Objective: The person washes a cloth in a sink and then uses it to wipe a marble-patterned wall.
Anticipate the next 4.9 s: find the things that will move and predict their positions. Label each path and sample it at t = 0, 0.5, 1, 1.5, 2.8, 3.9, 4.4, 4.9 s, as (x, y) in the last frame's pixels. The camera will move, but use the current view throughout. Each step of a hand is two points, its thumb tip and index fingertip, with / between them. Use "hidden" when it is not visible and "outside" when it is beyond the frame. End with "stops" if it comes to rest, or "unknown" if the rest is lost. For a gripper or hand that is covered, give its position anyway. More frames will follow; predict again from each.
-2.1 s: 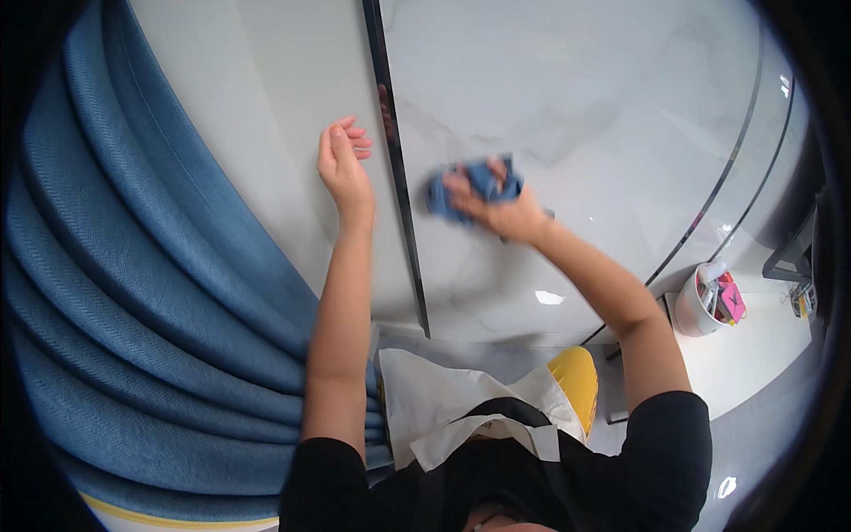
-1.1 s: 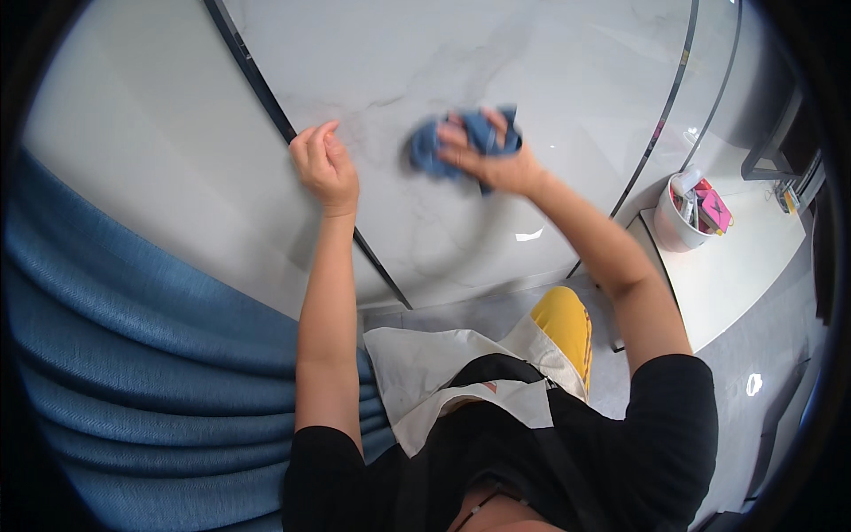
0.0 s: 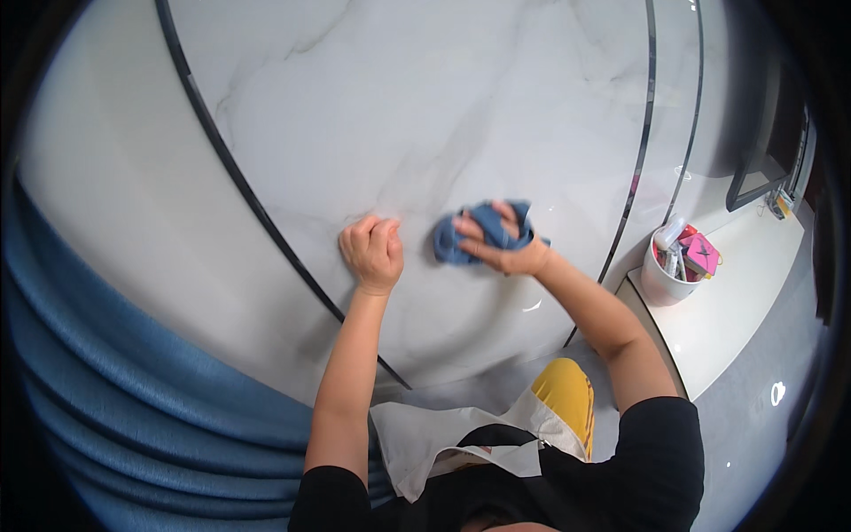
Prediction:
blue cloth: (484, 231) (485, 211) (487, 188) (484, 119) (534, 207) (618, 205) (614, 241) (596, 274)
left hand: (391, 229)/(395, 223) (383, 226)/(387, 221) (391, 219)/(396, 214) (394, 221)/(397, 215) (452, 230)/(458, 226) (449, 226)/(452, 224) (456, 227)/(458, 225) (455, 230)/(458, 226)
right hand: (487, 247)/(463, 243) (530, 55)/(511, 27) (485, 220)/(462, 195) (473, 152)/(456, 119) (516, 235)/(509, 208) (597, 215)/(616, 191) (594, 246)/(616, 232) (606, 263)/(619, 267)

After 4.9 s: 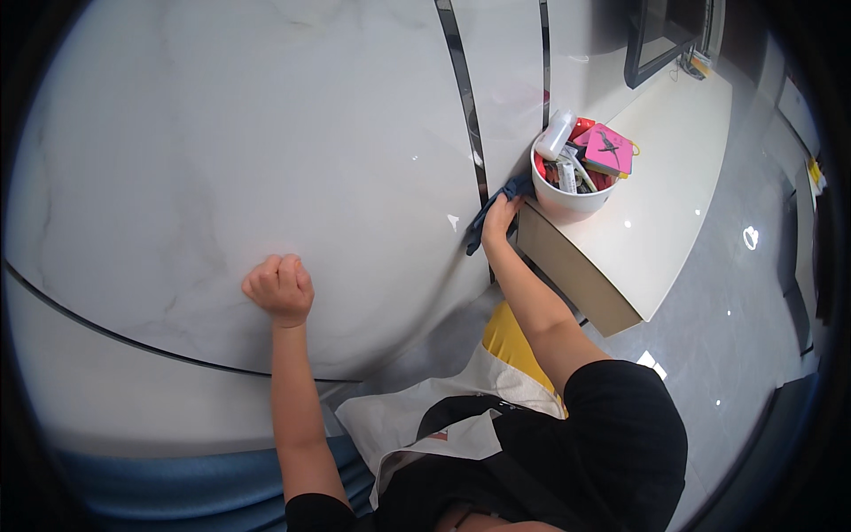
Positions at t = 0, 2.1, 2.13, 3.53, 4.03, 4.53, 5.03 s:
blue cloth: (496, 207) (355, 215) (366, 210) (364, 329) (229, 284) (364, 334) (255, 232)
left hand: (292, 262)/(294, 255) (230, 350)/(234, 339) (229, 349)/(234, 338) (273, 369)/(278, 362) (268, 365)/(270, 359) stops
right hand: (501, 193)/(520, 189) (345, 245)/(339, 227) (349, 238)/(344, 216) (366, 329)/(346, 335) (238, 312)/(207, 301) (367, 334)/(343, 342) (251, 263)/(225, 239)

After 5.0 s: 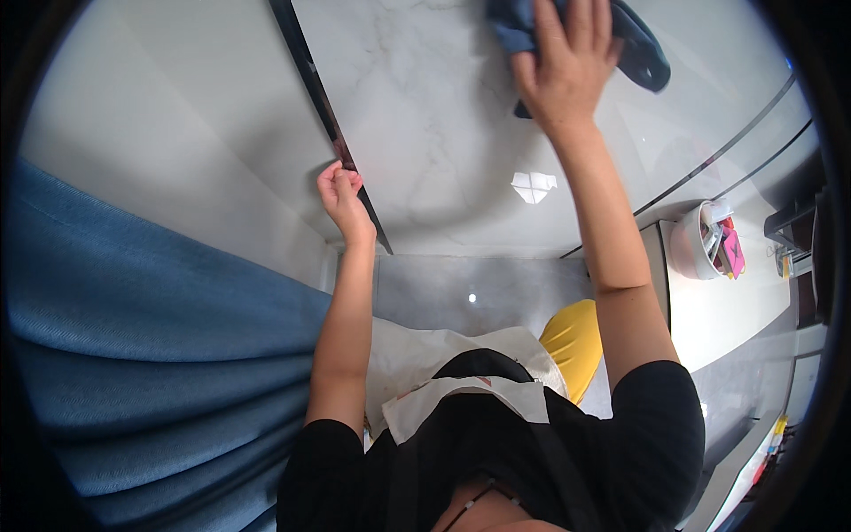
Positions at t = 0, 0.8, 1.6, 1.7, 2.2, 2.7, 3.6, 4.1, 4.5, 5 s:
blue cloth: (578, 37) (408, 183) (551, 175) (609, 122) (496, 189) (576, 116) (595, 194) (570, 207) (621, 232) (522, 236)
left hand: (339, 169)/(342, 164) (315, 190)/(332, 182) (342, 174)/(359, 172) (346, 168)/(361, 166) (355, 164)/(360, 159) (472, 139)/(476, 132) (431, 178)/(434, 176) (438, 204)/(442, 204) (438, 211)/(441, 212) (414, 222)/(418, 224)
right hand: (523, 49)/(534, 6) (411, 189)/(381, 173) (534, 184)/(529, 163) (581, 138)/(592, 112) (492, 196)/(478, 179) (556, 141)/(559, 113) (560, 194)/(583, 188) (550, 213)/(552, 205) (603, 227)/(621, 226) (538, 236)/(531, 231)

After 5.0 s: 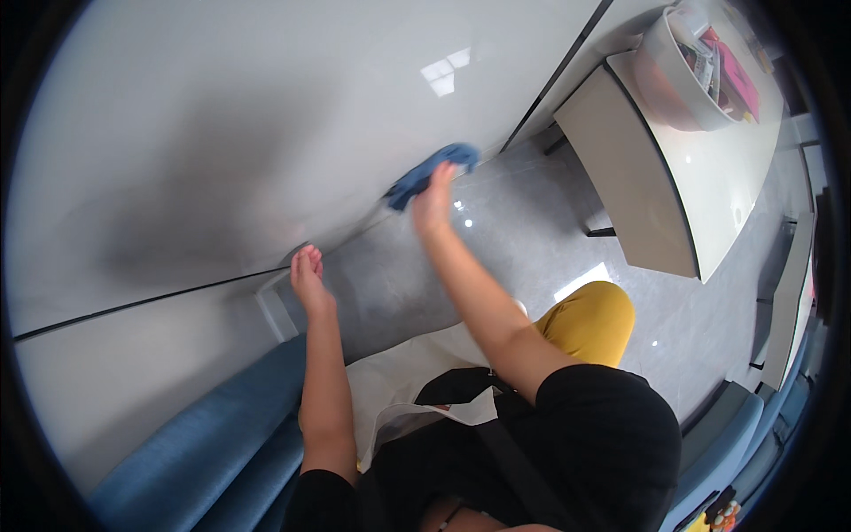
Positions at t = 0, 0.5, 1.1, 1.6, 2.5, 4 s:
blue cloth: (431, 173) (482, 163) (304, 266) (243, 263) (106, 221) hidden
left hand: (300, 251)/(308, 247) (306, 270)/(313, 264) (280, 308)/(284, 302) (242, 300)/(246, 291) (159, 305)/(175, 304) (166, 283)/(142, 272)
right hand: (448, 164)/(441, 156) (508, 138)/(487, 130) (316, 237)/(298, 235) (259, 235)/(231, 241) (126, 245)/(100, 253) unknown

